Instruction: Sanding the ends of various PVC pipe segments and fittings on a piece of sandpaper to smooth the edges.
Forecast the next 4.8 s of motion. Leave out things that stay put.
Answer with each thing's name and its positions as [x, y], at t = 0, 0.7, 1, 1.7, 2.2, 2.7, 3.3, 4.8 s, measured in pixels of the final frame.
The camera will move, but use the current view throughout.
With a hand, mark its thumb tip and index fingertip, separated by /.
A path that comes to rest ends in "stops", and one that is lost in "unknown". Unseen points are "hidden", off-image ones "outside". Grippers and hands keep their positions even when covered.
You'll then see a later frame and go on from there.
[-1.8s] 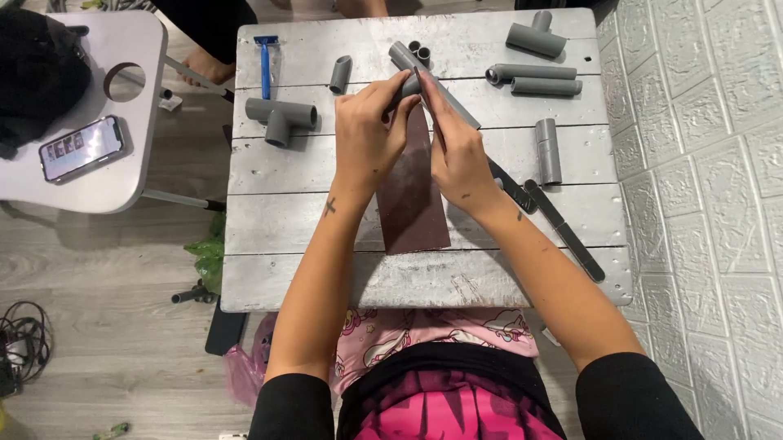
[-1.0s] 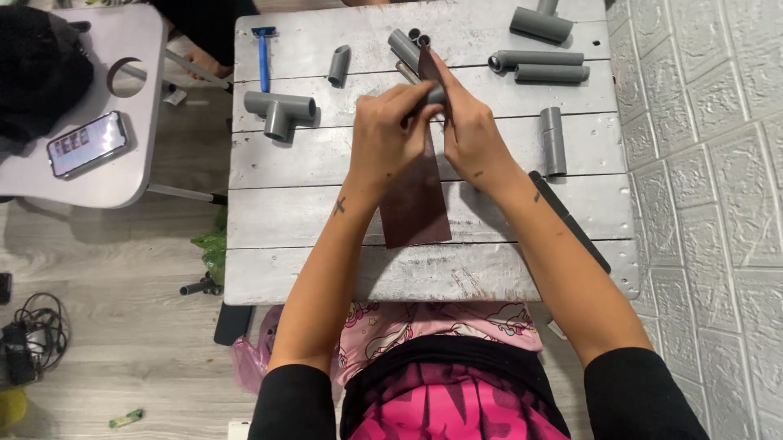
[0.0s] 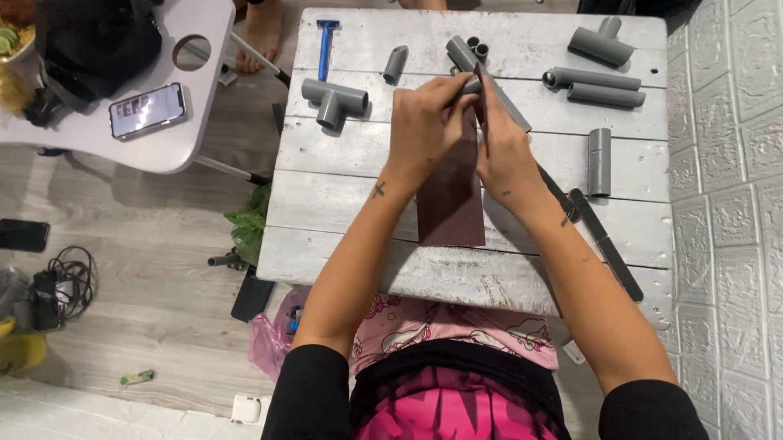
short grey PVC pipe: [462, 89] [467, 85] [389, 131] [499, 109] [511, 125] [439, 82] [447, 96] [457, 97]
small folded brown sandpaper piece: [481, 93] [484, 96] [499, 81] [523, 121] [526, 151] [544, 60] [476, 97] [479, 99]
left hand: [470, 99]/[474, 78] [470, 94]/[481, 75] [413, 143]/[409, 119] [502, 119]/[504, 88] [509, 135]/[513, 118] [455, 85]/[453, 62] [457, 101]/[455, 75] [465, 102]/[463, 82]
right hand: [474, 133]/[482, 75] [496, 134]/[484, 66] [509, 108]/[507, 50] [523, 165]/[524, 80] [527, 177]/[528, 114] [550, 107]/[550, 27] [478, 124]/[469, 71] [482, 117]/[473, 65]

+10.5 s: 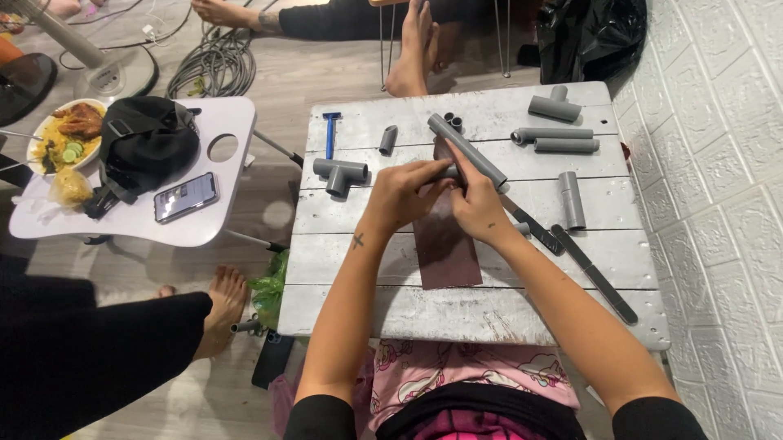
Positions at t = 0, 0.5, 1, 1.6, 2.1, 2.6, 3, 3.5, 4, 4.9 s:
short grey PVC pipe: [440, 175] [410, 153] [439, 173] [433, 164] [429, 167] [434, 168] [413, 152] [467, 254] [440, 165] [439, 157]
small folded brown sandpaper piece: [448, 159] [437, 175] [449, 151] [440, 157] [437, 157] [436, 151] [436, 157] [455, 152] stops
left hand: [446, 179]/[450, 161] [419, 156]/[416, 139] [446, 176]/[450, 158] [438, 170]/[439, 153] [437, 168]/[437, 154] [442, 172]/[440, 158] [427, 153]/[424, 140] [478, 279]/[485, 243] [452, 171]/[445, 152] [449, 160]/[445, 142]
right hand: [457, 191]/[444, 140] [447, 200]/[432, 151] [456, 183]/[452, 132] [450, 172]/[436, 136] [452, 175]/[436, 137] [453, 176]/[440, 135] [450, 176]/[433, 137] [463, 165]/[452, 126] [461, 175]/[447, 130] [462, 169]/[447, 130]

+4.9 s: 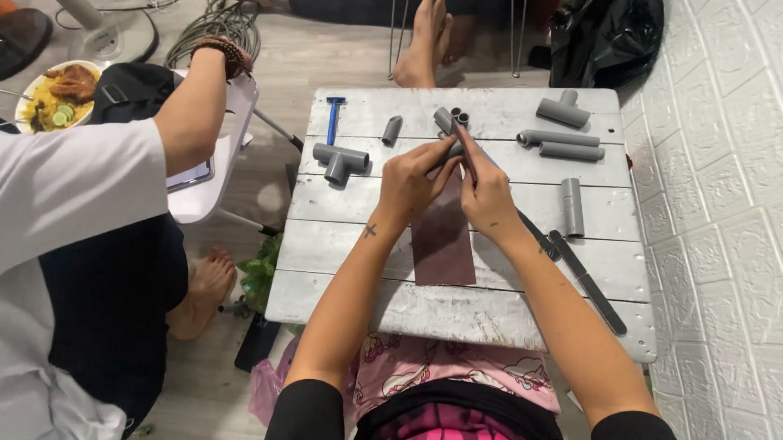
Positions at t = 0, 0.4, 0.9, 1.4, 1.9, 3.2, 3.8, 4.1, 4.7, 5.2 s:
short grey PVC pipe: [448, 154] [454, 163] [433, 149] [429, 148] [438, 152] [423, 150] [421, 150] [418, 150] [417, 151] [428, 157]
small folded brown sandpaper piece: [464, 147] [460, 143] [458, 159] [455, 145] [460, 152] [469, 145] [449, 157] [447, 156] [442, 154] [445, 150]
left hand: [458, 157]/[455, 138] [464, 167]/[462, 147] [449, 151]/[443, 131] [443, 152]/[438, 129] [451, 156]/[448, 139] [441, 148]/[436, 133] [441, 146]/[435, 133] [436, 146]/[433, 136] [432, 150]/[432, 141] [442, 157]/[436, 146]
right hand: [470, 168]/[459, 127] [476, 169]/[458, 127] [469, 172]/[451, 132] [463, 175]/[456, 125] [464, 171]/[454, 126] [476, 158]/[460, 114] [458, 169]/[439, 128] stops

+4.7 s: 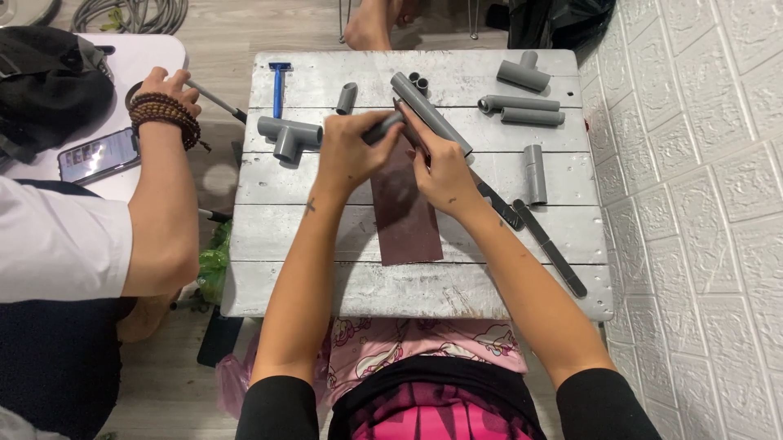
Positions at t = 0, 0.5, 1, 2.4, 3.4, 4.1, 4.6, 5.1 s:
short grey PVC pipe: [383, 127] [395, 133] [377, 133] [414, 187] [406, 194] [396, 136] [396, 144] [402, 150]
small folded brown sandpaper piece: [410, 130] [412, 126] [443, 103] [455, 204] [426, 177] [427, 135] [424, 136] [419, 131]
left hand: [399, 126]/[398, 115] [410, 133]/[403, 121] [398, 131]/[397, 114] [429, 194]/[437, 173] [423, 200]/[422, 181] [418, 138]/[413, 123] [414, 148]/[410, 132] [423, 152]/[416, 137]
right hand: [421, 149]/[403, 105] [424, 144]/[404, 100] [453, 126]/[446, 76] [456, 223]/[459, 170] [435, 201]/[432, 159] [438, 151]/[419, 104] [430, 152]/[413, 105] [435, 156]/[415, 108]

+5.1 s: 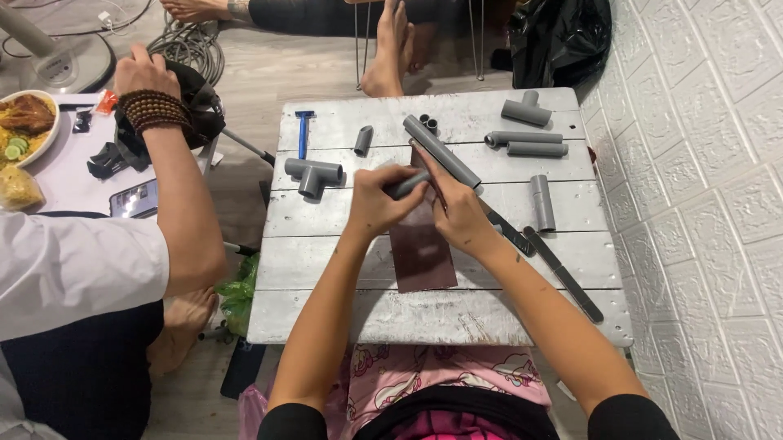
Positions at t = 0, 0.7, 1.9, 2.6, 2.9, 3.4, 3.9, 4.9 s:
short grey PVC pipe: [407, 185] [406, 181] [404, 179] [395, 177] [414, 192] [399, 183] [390, 176] hidden
small folded brown sandpaper piece: [422, 167] [429, 180] [430, 181] [426, 182] [425, 168] [428, 185] [421, 182] hidden
left hand: [427, 186]/[421, 173] [426, 180]/[419, 166] [423, 179]/[418, 165] [415, 177]/[412, 162] [428, 189]/[426, 175] [420, 183]/[417, 169] [412, 180]/[407, 166] [452, 230]/[458, 196]
right hand: [438, 190]/[418, 148] [440, 196]/[421, 151] [436, 196]/[419, 150] [432, 194]/[415, 153] [438, 188]/[420, 147] [436, 195]/[415, 152] [430, 193]/[414, 157] [539, 176]/[469, 163]

